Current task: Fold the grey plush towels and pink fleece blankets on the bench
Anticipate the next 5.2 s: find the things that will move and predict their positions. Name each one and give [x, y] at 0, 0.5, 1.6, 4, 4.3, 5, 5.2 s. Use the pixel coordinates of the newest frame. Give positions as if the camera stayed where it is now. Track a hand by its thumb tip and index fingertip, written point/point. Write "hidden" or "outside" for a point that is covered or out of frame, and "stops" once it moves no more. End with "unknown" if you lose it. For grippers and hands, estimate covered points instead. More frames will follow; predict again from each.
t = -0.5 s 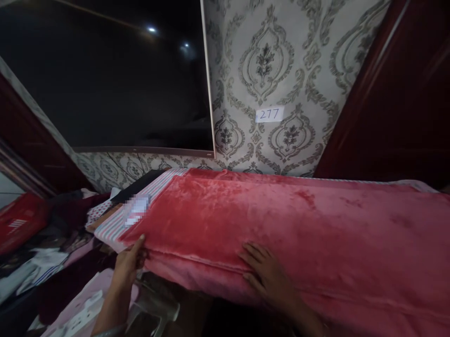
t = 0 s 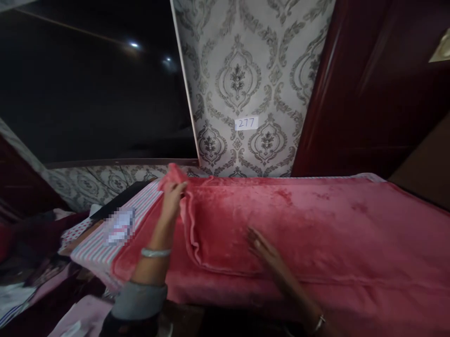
pink fleece blanket: [285, 229] [302, 230] [305, 230] [276, 226] [279, 225] [292, 230] [292, 230]
left hand: [188, 185]/[185, 188] [268, 248]/[272, 249] [294, 251]/[298, 249] unknown
right hand: [257, 242]/[249, 229] [291, 216]/[281, 212] [303, 234]/[299, 215] [220, 185]/[218, 185] [238, 188]/[237, 179] [261, 190]/[262, 182] [258, 197]/[260, 189]

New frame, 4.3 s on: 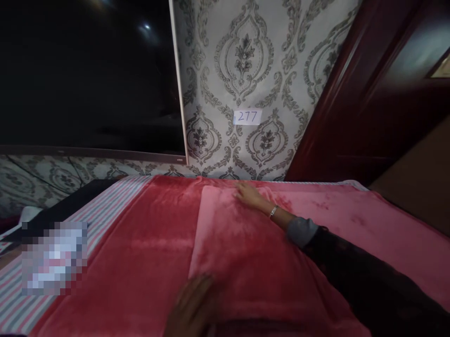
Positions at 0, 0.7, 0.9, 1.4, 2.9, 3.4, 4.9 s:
pink fleece blanket: [288, 248] [302, 253] [302, 253] [302, 253] [304, 256] [304, 255] [283, 254]
left hand: [204, 305]/[221, 283] [234, 209]/[231, 198] [232, 203]/[226, 193] [230, 205]/[226, 196] [202, 316]/[208, 301] [202, 312]/[208, 304] [190, 320]/[204, 276]
right hand: [233, 195]/[230, 184] [260, 199]/[259, 189] [256, 206]/[256, 196] [258, 208]/[257, 198] [250, 318]/[243, 312] [251, 309]/[243, 309] [219, 196]/[213, 190]

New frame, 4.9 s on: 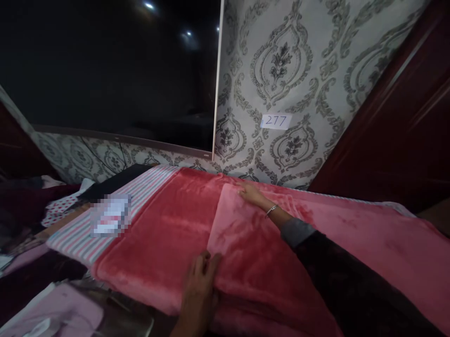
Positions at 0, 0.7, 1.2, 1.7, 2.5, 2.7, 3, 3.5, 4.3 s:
pink fleece blanket: [295, 255] [277, 242] [278, 244] [281, 247] [306, 255] [306, 255] [309, 262] [316, 261] [322, 259]
left hand: [202, 287]/[217, 256] [211, 284]/[216, 260] unknown
right hand: [238, 191]/[232, 185] [226, 182]/[227, 186] [222, 185]/[224, 189] [229, 186]/[225, 182] [254, 206]/[254, 196] [265, 203]/[267, 195] [280, 207]/[284, 197] [287, 212]/[285, 202] [295, 250]/[297, 259]

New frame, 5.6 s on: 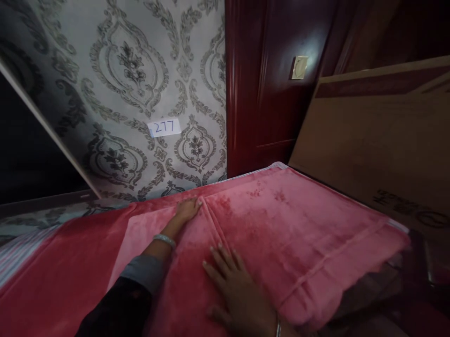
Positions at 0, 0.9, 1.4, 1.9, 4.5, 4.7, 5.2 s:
pink fleece blanket: [229, 248] [231, 259] [232, 258] [232, 262] [237, 235] [243, 234] [236, 258]
left hand: [200, 203]/[197, 200] [171, 208]/[169, 213] [143, 223]/[138, 227] [147, 225]/[138, 227] [237, 201]/[240, 201] [238, 194]/[243, 196] [248, 196]/[239, 183]
right hand: [209, 310]/[202, 263] [212, 312]/[208, 271] outside outside [341, 178]/[343, 185] [307, 203]/[301, 205] [301, 249]/[285, 233]

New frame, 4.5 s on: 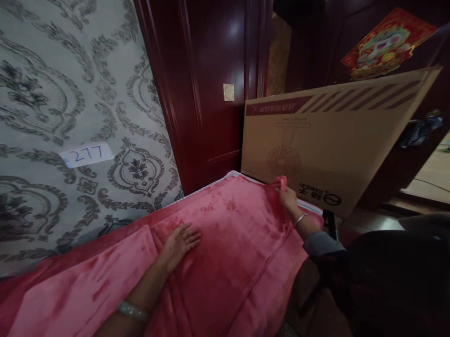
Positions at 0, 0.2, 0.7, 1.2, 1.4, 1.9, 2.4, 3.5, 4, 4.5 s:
pink fleece blanket: [186, 267] [183, 268] [180, 300] [174, 301] [177, 298] [172, 302] [174, 292] stops
left hand: [186, 226]/[191, 225] [188, 217]/[195, 219] [199, 217]/[190, 204] [190, 219]/[186, 207] [186, 221]/[182, 210] unknown
right hand: [272, 184]/[275, 189] [245, 214]/[242, 216] [244, 264]/[228, 251] [241, 291]/[227, 274] [242, 299]/[220, 283] [238, 316]/[212, 301] [218, 259]/[212, 236] [206, 213]/[207, 205] [205, 214]/[205, 206] [206, 225]/[203, 215]

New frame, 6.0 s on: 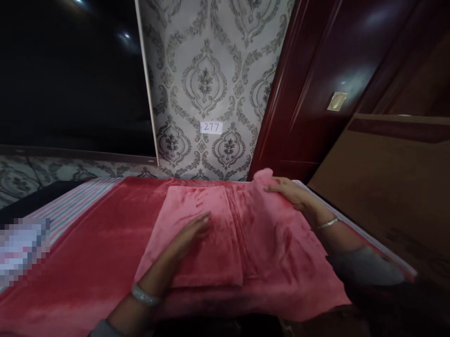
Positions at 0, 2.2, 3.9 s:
pink fleece blanket: [239, 234] [219, 228] [220, 232]
left hand: [208, 219]/[211, 214] [165, 273]/[165, 275] [156, 261]/[155, 260]
right hand: [253, 187]/[251, 183] [257, 190]/[254, 194] [277, 248]/[275, 237]

